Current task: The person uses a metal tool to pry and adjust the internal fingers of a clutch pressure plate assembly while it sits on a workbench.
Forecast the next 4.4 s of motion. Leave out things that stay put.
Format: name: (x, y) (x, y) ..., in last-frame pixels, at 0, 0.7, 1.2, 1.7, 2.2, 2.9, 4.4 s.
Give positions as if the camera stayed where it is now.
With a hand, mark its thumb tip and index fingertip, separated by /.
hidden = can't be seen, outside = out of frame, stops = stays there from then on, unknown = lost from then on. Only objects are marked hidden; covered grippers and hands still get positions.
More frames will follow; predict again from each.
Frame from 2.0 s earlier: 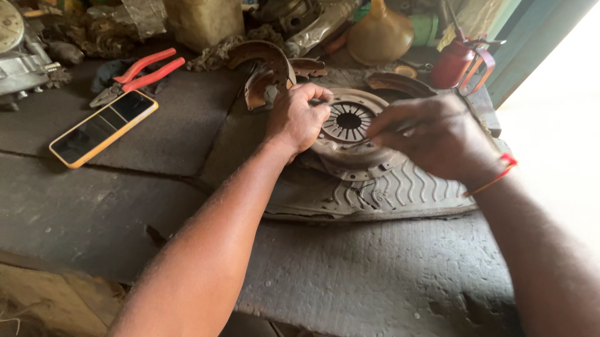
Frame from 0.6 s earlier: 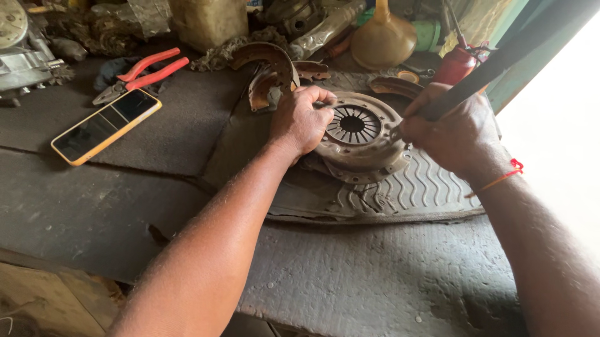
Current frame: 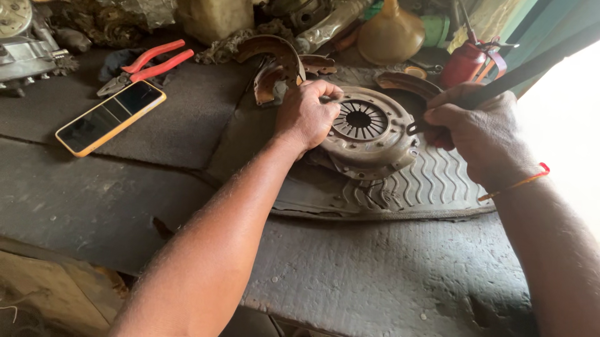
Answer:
long flat metal file: (511, 80) (501, 69) (502, 73) (463, 90) (493, 69) (464, 67) (451, 75)
right hand: (431, 107)/(428, 106) (416, 114)/(412, 115) (418, 111)/(416, 113) (413, 119)/(409, 114) (432, 114)/(431, 105) (430, 81)/(443, 68) (398, 95)/(395, 108)

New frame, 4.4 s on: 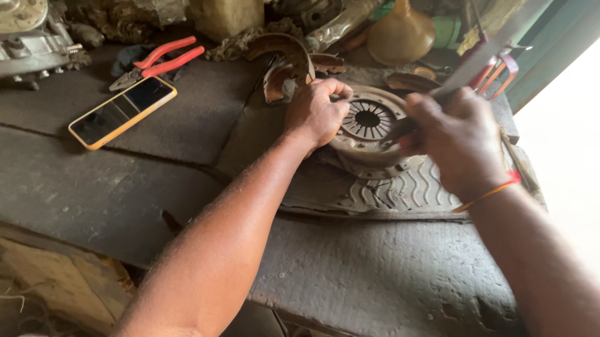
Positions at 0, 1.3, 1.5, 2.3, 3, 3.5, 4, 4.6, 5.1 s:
long flat metal file: (466, 73) (434, 83) (444, 65) (440, 61) (471, 133) (487, 167) (474, 126) (482, 93) (479, 91)
right hand: (411, 93)/(408, 106) (394, 105)/(396, 97) (396, 105)/(392, 93) (371, 129)/(365, 120) (388, 149)/(384, 141) (392, 162)/(380, 149) (381, 143)/(380, 133) (402, 129)/(399, 115) (390, 129)/(391, 116)

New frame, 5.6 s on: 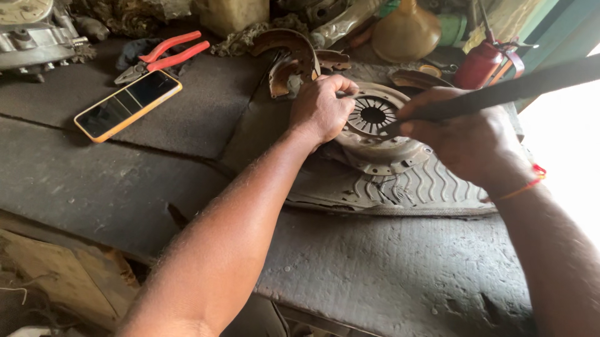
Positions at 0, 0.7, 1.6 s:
long flat metal file: (492, 95) (501, 108) (492, 109)
right hand: (404, 132)/(405, 119) (407, 130)/(405, 116) (415, 137)/(415, 129)

